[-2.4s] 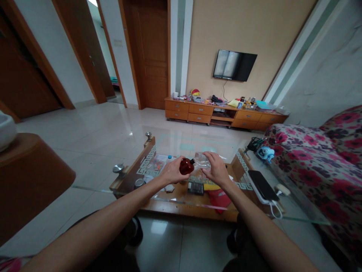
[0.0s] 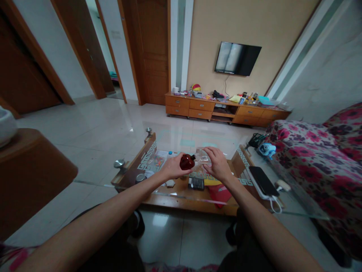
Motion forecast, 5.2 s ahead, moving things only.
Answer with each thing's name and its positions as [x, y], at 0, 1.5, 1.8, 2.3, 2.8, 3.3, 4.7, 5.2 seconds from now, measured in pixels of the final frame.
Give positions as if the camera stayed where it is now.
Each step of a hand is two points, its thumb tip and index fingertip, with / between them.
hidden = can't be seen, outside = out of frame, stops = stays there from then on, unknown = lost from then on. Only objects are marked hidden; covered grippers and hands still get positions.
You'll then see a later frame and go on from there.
clear bottle: [203, 156] [203, 155] [203, 155] [203, 155] [203, 155] [203, 155] [197, 152] [194, 153]
right hand: [206, 164]/[202, 150] [206, 163]/[201, 149] [207, 163]/[202, 149] [207, 162]/[202, 149] [208, 162]/[201, 149] [209, 162]/[201, 149] [203, 157]/[190, 147] [202, 157]/[187, 149]

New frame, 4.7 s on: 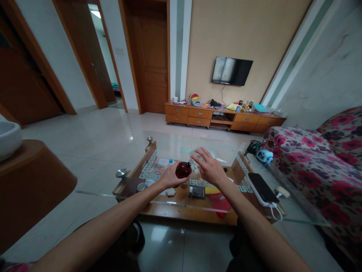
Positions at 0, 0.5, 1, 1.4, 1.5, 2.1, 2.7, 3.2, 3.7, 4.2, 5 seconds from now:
amber brown bottle: [183, 170] [182, 170] [181, 170] [181, 170] [180, 170] [179, 170] [177, 170] [175, 171] [173, 171] [171, 171] [169, 172]
clear bottle: [197, 161] [195, 162] [194, 163] [194, 164] [194, 164] [192, 164] [189, 164] [184, 165] [180, 165] stops
left hand: [189, 178]/[186, 164] [187, 180]/[184, 165] [187, 180]/[183, 166] [186, 180]/[183, 165] [186, 180]/[183, 165] [184, 180]/[182, 166] [182, 180]/[180, 165] [180, 181]/[177, 165] [178, 181]/[175, 165] [176, 181]/[173, 165] [175, 182]/[173, 165]
right hand: [203, 165]/[190, 156] [202, 165]/[187, 158] [201, 165]/[187, 159] [201, 165]/[187, 158] [201, 165]/[187, 159] [199, 165]/[184, 159] [194, 164]/[180, 160] [190, 164]/[176, 160] [185, 163]/[170, 161] [183, 164]/[167, 163] [185, 166]/[175, 154]

